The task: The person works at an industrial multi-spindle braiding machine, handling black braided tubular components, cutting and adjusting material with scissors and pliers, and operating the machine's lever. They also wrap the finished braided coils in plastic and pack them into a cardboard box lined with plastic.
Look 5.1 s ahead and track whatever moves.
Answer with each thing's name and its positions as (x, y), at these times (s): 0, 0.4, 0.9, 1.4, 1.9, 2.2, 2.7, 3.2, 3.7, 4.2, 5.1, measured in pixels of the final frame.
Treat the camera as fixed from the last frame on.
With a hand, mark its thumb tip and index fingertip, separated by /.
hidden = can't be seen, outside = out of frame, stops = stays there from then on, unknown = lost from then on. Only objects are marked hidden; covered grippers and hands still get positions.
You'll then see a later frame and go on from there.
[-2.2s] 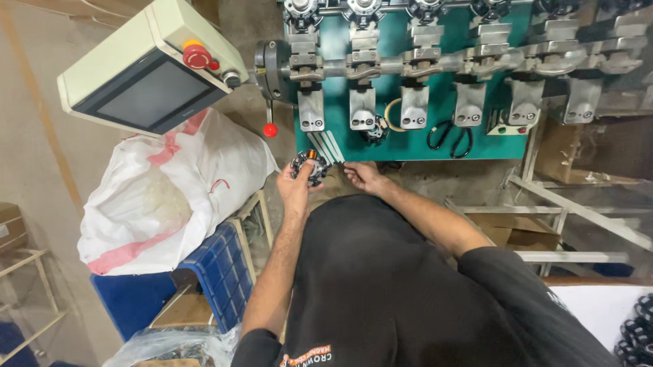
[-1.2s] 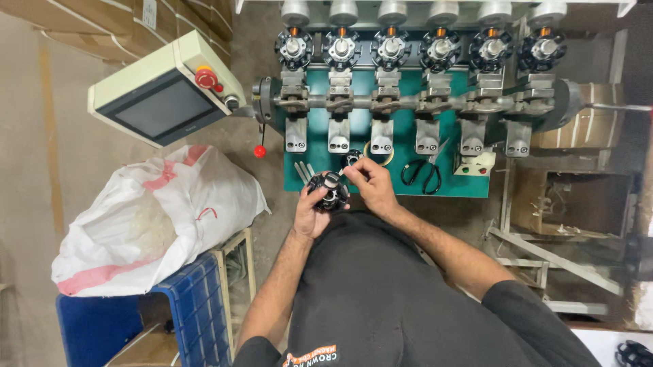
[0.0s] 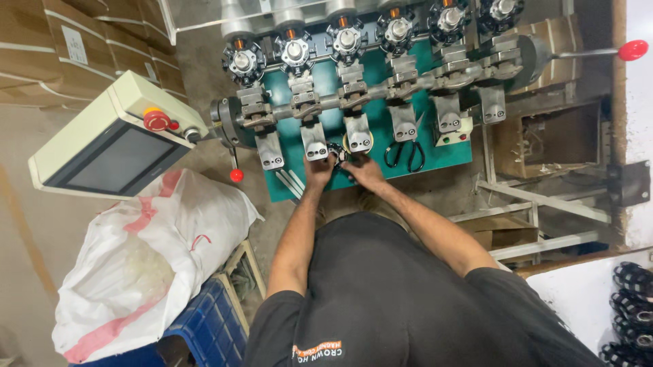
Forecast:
black stator with copper winding: (335, 158) (347, 176) (507, 274) (619, 355) (619, 355) hidden hidden hidden hidden hidden hidden
black round stator: (344, 156) (347, 168) (523, 271) (633, 365) (633, 365) hidden hidden hidden hidden hidden hidden
left hand: (340, 143)/(334, 129) (348, 177)/(341, 168) (377, 187)/(376, 188) (410, 188)/(404, 187) (401, 177)/(399, 177) (340, 190)/(342, 190) (295, 268)/(303, 272) (270, 309)/(272, 308) outside outside outside
right hand: (337, 161)/(343, 156) (343, 163)/(346, 171) (534, 267)/(519, 263) (609, 342)/(613, 340) (458, 184)/(450, 181) (411, 174)/(406, 175) (369, 179)/(366, 182) (261, 214)/(262, 216) (196, 267)/(200, 266) (146, 319)/(152, 317) outside

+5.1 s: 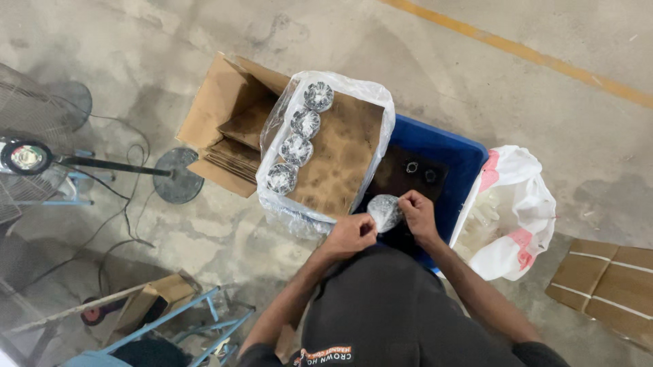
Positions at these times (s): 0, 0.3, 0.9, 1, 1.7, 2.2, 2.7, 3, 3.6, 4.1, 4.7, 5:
plastic-wrapped black stator: (305, 123) (305, 123) (312, 136) (338, 148) (397, 197) hidden hidden hidden hidden hidden hidden hidden
plastic-wrapped black stator: (295, 151) (295, 151) (295, 151) (295, 151) (295, 151) (295, 151) (299, 160) (339, 186) hidden hidden hidden hidden
plastic-wrapped black stator: (318, 97) (318, 97) (318, 97) (318, 97) (318, 97) (318, 97) (318, 97) (318, 97) (318, 97) (318, 97) (317, 102) (332, 109)
bunch of empty clear plastic bags: hidden (405, 224) (402, 232) (392, 224) (410, 250) (406, 253) (405, 246) (374, 236) (392, 242) (408, 237) (413, 238) (405, 240)
left hand: (375, 232)/(371, 230) (312, 138)/(310, 138) (304, 125)/(306, 130) (310, 134)/(314, 140) (376, 208)/(378, 213) (308, 173)/(307, 174) (289, 147)/(284, 152) (312, 178)/(316, 181) (351, 229)/(348, 233) (324, 96)/(312, 96) (325, 92)/(312, 102) (320, 100)/(308, 101)
right hand: (398, 202)/(397, 205) (410, 216)/(413, 216) (398, 196)/(393, 191) (393, 186)/(382, 177) (393, 219)/(385, 218) (398, 232)/(400, 235) (402, 226)/(413, 228) (376, 206)/(365, 203) (402, 231)/(401, 235) (430, 213)/(428, 227) (413, 215)/(430, 216) (405, 213)/(397, 201)

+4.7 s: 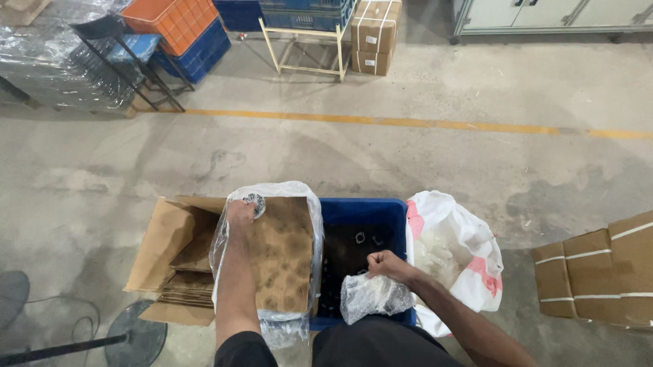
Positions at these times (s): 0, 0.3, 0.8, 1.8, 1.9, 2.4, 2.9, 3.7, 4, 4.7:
plastic-wrapped black stator: (254, 206) (263, 207) (334, 274) hidden hidden hidden hidden hidden hidden hidden
bunch of empty clear plastic bags: (374, 296) (368, 300) (361, 308) (372, 287) (374, 296) (365, 312) (360, 311) (373, 311) (377, 300) (389, 299)
left hand: (261, 197)/(253, 208) (255, 203)/(246, 207) (317, 257)/(315, 261) (236, 288)/(227, 290) (230, 286)/(228, 288) (236, 289)/(228, 294) (225, 289)/(226, 288) (261, 316)/(261, 270) (268, 311)/(264, 267) (354, 274)/(356, 270)
right hand: (367, 274)/(381, 269) (359, 274)/(349, 266) (349, 288)/(340, 284) (362, 263)/(361, 266) (354, 272)/(353, 271) (341, 293)/(336, 287) (338, 287)/(332, 285) (363, 288)/(366, 288) (375, 285)/(375, 282) (384, 287)/(387, 286)

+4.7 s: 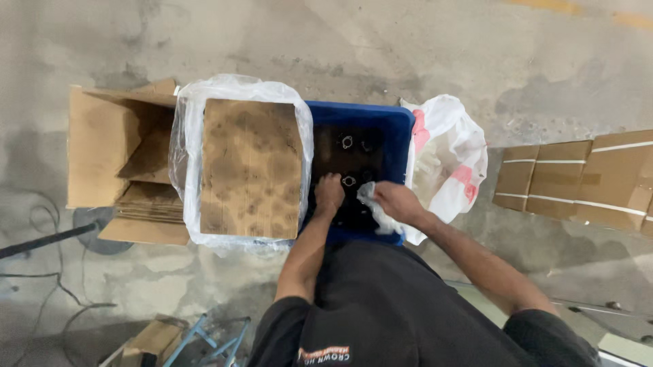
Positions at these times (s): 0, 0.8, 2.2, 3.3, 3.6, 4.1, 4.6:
bunch of empty clear plastic bags: (380, 212) (384, 205) (326, 209) (537, 144) hidden hidden hidden
stained cardboard divider sheet: (251, 168) (251, 168) (251, 168) (251, 168) (249, 169) (184, 164) (130, 179)
left hand: (341, 181)/(343, 176) (341, 195)/(341, 194) (258, 193)/(231, 176) (250, 191)/(226, 175) (253, 248)/(241, 193) (138, 236)/(125, 211) (146, 201)/(126, 196)
right hand: (376, 200)/(379, 199) (386, 196)/(391, 195) (313, 190)/(320, 186) (491, 160)/(507, 157) (454, 183)/(448, 177) (419, 157)/(413, 155) (401, 148)/(397, 146)

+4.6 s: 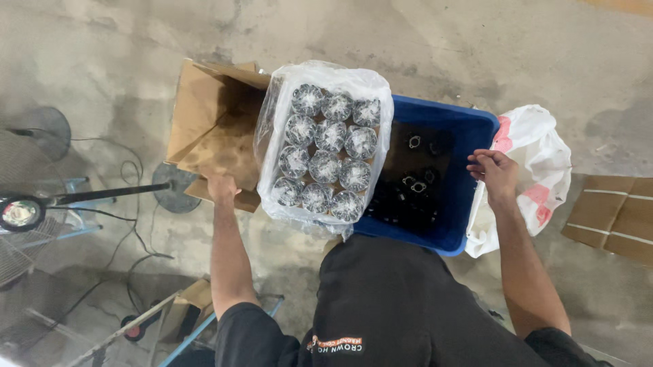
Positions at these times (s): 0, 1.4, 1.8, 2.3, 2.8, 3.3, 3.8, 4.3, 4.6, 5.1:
stained cardboard divider sheet: (225, 148) (232, 134) stops
plastic-wrapped black stator: (361, 142) (399, 193) (395, 191) hidden hidden hidden hidden hidden hidden hidden
plastic-wrapped black stator: (331, 136) (331, 136) (331, 136) (333, 132) (337, 151) (404, 201) hidden hidden hidden hidden
left hand: (232, 169)/(216, 162) (367, 181)/(368, 183) (395, 201)/(396, 208) (336, 137)/(325, 134) (329, 137)/(326, 147) (404, 204)/(403, 213) (313, 145)/(309, 146) (295, 112)/(293, 126) (283, 115)/(278, 117) (305, 120)/(294, 116)
right hand: (481, 156)/(476, 153) (392, 201)/(384, 198) (402, 201)/(399, 208) (417, 190)/(420, 200) (411, 199)/(409, 178) (409, 202)/(402, 205) (419, 195)/(418, 197) (416, 191)/(416, 195) (392, 195)/(389, 198) (405, 201)/(398, 201)

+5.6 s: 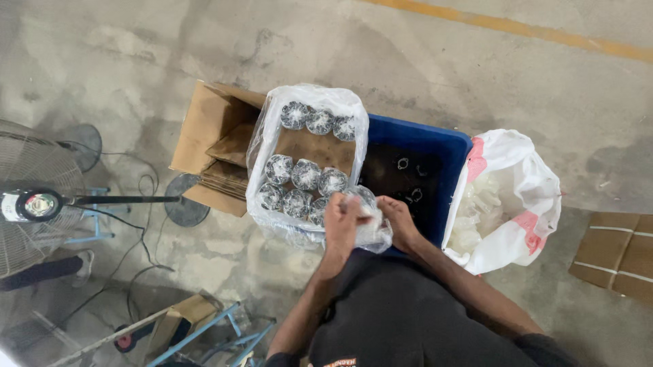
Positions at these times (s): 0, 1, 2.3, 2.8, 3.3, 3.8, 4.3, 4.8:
plastic-wrapped black stator: (333, 182) (336, 183) (368, 214) hidden hidden hidden hidden hidden
plastic-wrapped black stator: (305, 174) (305, 174) (305, 174) (305, 174) (304, 171) (346, 188) hidden hidden
left hand: (356, 199)/(354, 206) (337, 183)/(328, 179) (362, 210)/(358, 212) (315, 185)/(305, 178) (306, 178)/(300, 177) (332, 180)/(327, 182) (314, 183)/(313, 185) (282, 163)/(281, 168)
right hand: (379, 200)/(372, 207) (406, 202)/(412, 215) (384, 208)/(376, 211) (395, 222)/(401, 221) (399, 195)/(406, 198) (369, 190)/(358, 189) (397, 224)/(398, 225) (388, 221)/(391, 211)

